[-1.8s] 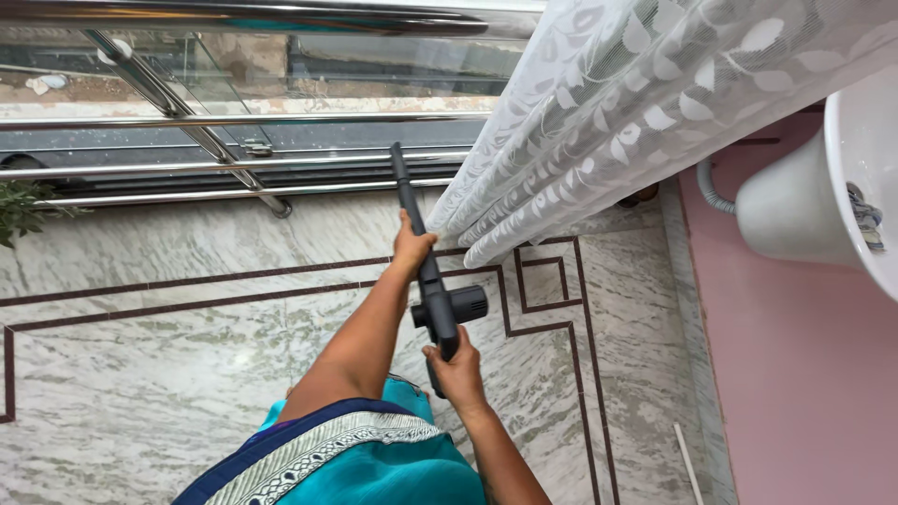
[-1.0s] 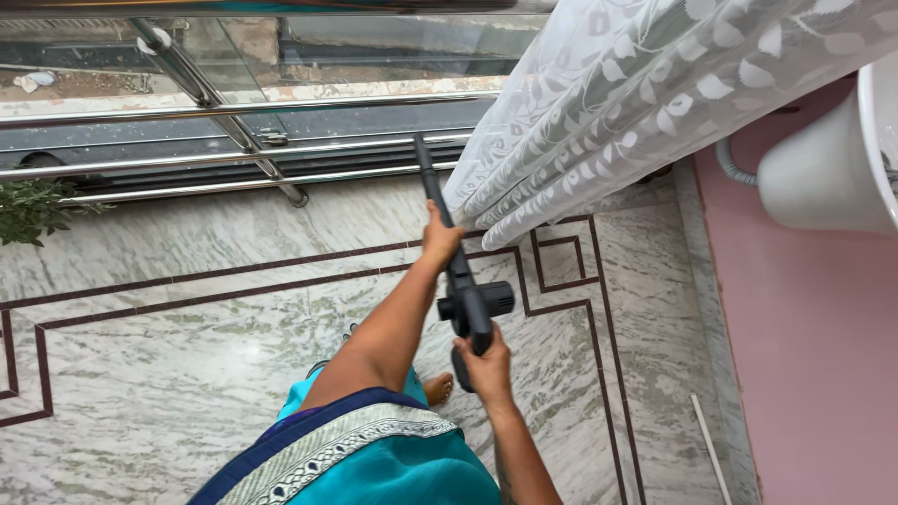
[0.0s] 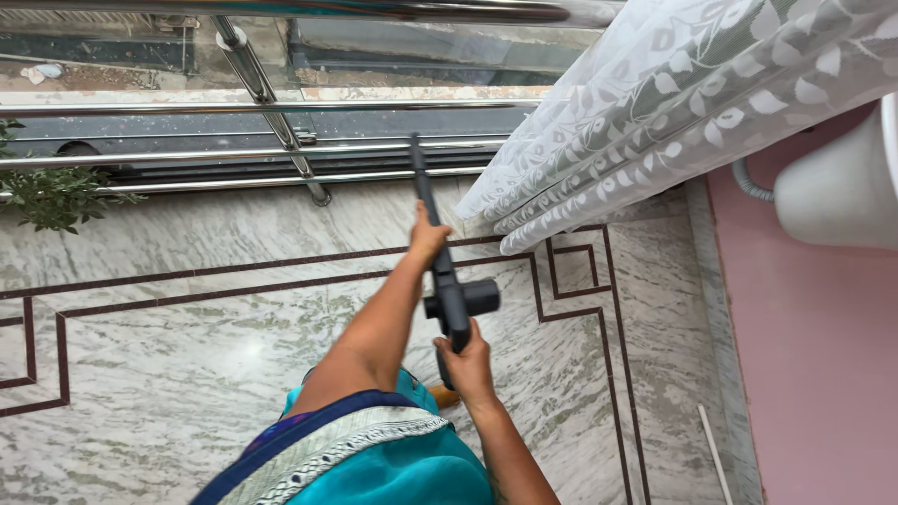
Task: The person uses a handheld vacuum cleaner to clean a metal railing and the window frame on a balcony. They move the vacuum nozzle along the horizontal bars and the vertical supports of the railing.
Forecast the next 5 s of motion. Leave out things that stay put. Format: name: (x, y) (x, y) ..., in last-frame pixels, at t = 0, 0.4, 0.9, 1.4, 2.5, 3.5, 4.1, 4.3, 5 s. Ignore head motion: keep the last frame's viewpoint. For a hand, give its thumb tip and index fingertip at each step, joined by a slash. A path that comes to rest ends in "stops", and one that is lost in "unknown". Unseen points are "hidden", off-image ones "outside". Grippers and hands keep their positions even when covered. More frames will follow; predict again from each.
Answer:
black handheld vacuum cleaner: (446, 279) (472, 285) (448, 278) (412, 271) (423, 272) (445, 275) (432, 274) (417, 275) (402, 275)
left hand: (450, 230)/(417, 199) (477, 238)/(444, 204) (450, 227)/(414, 195) (413, 222)/(377, 194) (426, 221)/(391, 191) (444, 226)/(411, 197) (433, 227)/(397, 198) (420, 225)/(382, 197) (400, 222)/(365, 194)
right hand: (435, 338)/(449, 325) (459, 344)/(476, 334) (441, 338)/(454, 319) (407, 333)/(421, 319) (413, 334)/(426, 312) (435, 337)/(448, 320) (431, 336)/(442, 319) (413, 337)/(425, 319) (399, 338)/(412, 323)

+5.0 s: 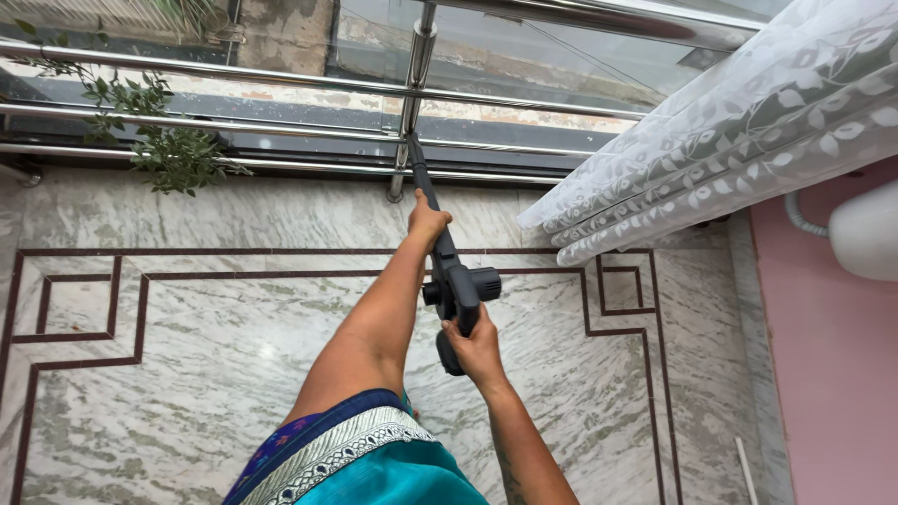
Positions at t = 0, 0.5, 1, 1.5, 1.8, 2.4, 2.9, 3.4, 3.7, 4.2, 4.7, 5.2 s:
black handheld vacuum cleaner: (448, 267) (426, 275) (420, 277) (424, 276) (375, 272) (363, 269) (380, 278) (370, 272) (356, 265) (366, 274) (354, 271) (313, 266)
left hand: (448, 218)/(415, 189) (432, 224)/(403, 193) (431, 228)/(403, 195) (432, 230)/(404, 198) (388, 222)/(354, 194) (375, 219)/(341, 191) (396, 229)/(366, 197) (384, 224)/(352, 193) (372, 217)/(341, 190) (378, 226)/(347, 198) (363, 222)/(329, 195) (320, 217)/(282, 193)
right hand: (444, 323)/(457, 311) (414, 334)/(429, 329) (403, 336)/(417, 325) (409, 332)/(424, 321) (361, 331)/(377, 317) (348, 328)/(366, 316) (355, 335)/(370, 325) (350, 332)/(367, 318) (332, 327)/(351, 305) (340, 333)/(357, 316) (331, 332)/(348, 317) (300, 328)/(314, 309)

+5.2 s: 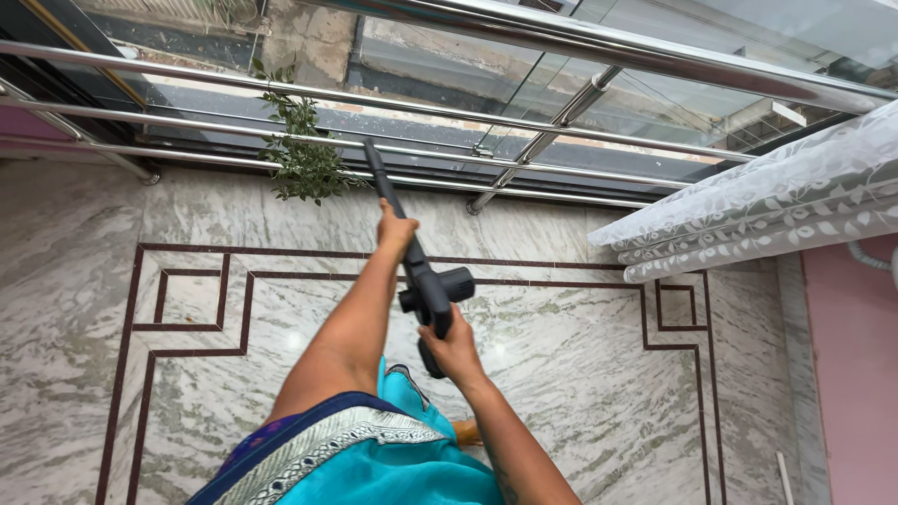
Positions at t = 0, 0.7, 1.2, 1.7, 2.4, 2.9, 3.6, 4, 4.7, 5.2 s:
black handheld vacuum cleaner: (418, 271) (432, 279) (417, 275) (400, 269) (409, 277) (396, 272) (402, 272) (417, 268) (410, 274) (409, 273)
left hand: (417, 225)/(381, 198) (436, 231)/(403, 201) (420, 231)/(385, 203) (399, 223)/(362, 196) (409, 232)/(374, 204) (391, 232)/(356, 208) (395, 227)/(357, 202) (394, 182)/(382, 189) (404, 186)/(399, 189) (409, 198)/(407, 202)
right hand: (420, 328)/(432, 312) (424, 336)/(438, 325) (414, 332)/(428, 315) (399, 329)/(411, 313) (409, 334)/(422, 318) (403, 331)/(415, 316) (411, 327)/(422, 316) (429, 337)/(439, 321) (404, 342)/(418, 335) (398, 341)/(412, 330)

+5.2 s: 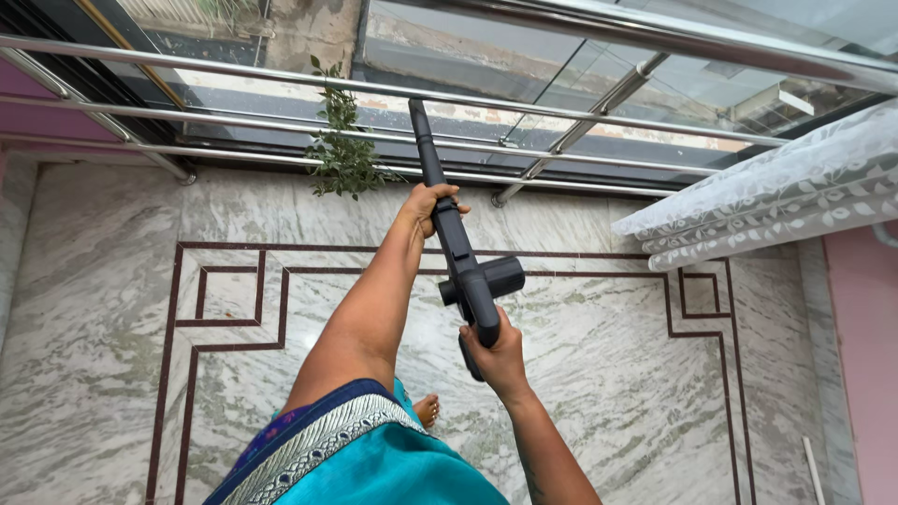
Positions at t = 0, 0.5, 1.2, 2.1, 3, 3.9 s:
black handheld vacuum cleaner: (462, 261) (453, 256) (435, 250) (408, 246) (426, 241) (377, 241)
left hand: (456, 187)/(452, 192) (443, 187)/(440, 197) (440, 202)/(425, 200) (415, 196)/(407, 196) (439, 207)/(425, 197) (384, 207)/(371, 196)
right hand: (460, 327)/(473, 316) (459, 320)/(471, 301) (431, 321)/(441, 295) (398, 311)/(416, 289) (413, 296)/(428, 276) (359, 297)/(375, 280)

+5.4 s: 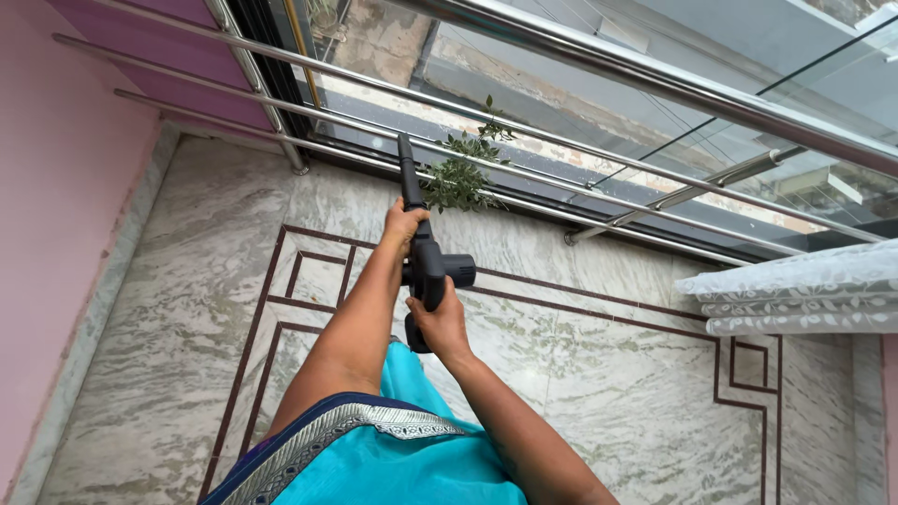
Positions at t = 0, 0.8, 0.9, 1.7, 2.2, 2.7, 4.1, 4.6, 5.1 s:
black handheld vacuum cleaner: (424, 250) (444, 262) (430, 261) (406, 244) (384, 233) (378, 233) (334, 248) (332, 255) (295, 247)
left hand: (427, 214)/(418, 205) (447, 228)/(435, 211) (437, 226)/(428, 214) (413, 210)/(402, 197) (393, 200)/(382, 189) (387, 198)/(374, 187) (343, 213)/(330, 203) (337, 222)/(326, 213) (297, 205)/(279, 186)
right hand: (408, 299)/(429, 280) (428, 313)/(446, 295) (413, 312)/(432, 295) (388, 298)/(407, 277) (363, 286)/(381, 263) (358, 288)/(376, 265) (311, 302)/(329, 287) (316, 310)/(332, 287) (284, 313)/(299, 290)

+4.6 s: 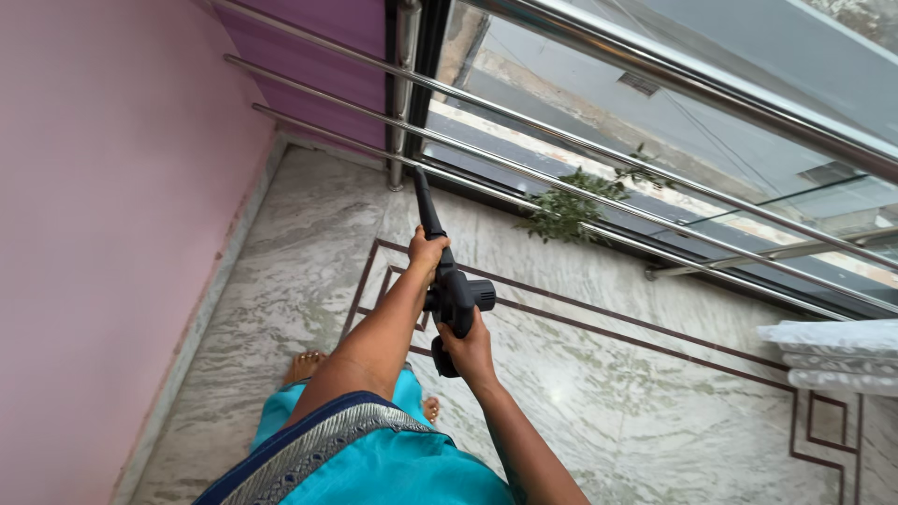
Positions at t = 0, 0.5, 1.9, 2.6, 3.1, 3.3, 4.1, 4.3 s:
black handheld vacuum cleaner: (448, 274) (422, 263) (366, 242) (361, 244) (376, 264) (373, 258) (378, 265) (380, 262)
left hand: (449, 241)/(437, 230) (422, 222)/(405, 201) (369, 204)/(338, 181) (370, 210)/(341, 177) (373, 232)/(340, 207) (373, 218)/(340, 190) (392, 232)/(370, 202) (390, 229)/(362, 197)
right hand: (439, 325)/(454, 306) (415, 325)/(428, 305) (353, 300)/(371, 269) (348, 299)/(364, 272) (379, 321)/(388, 301) (375, 319)/(385, 295) stops

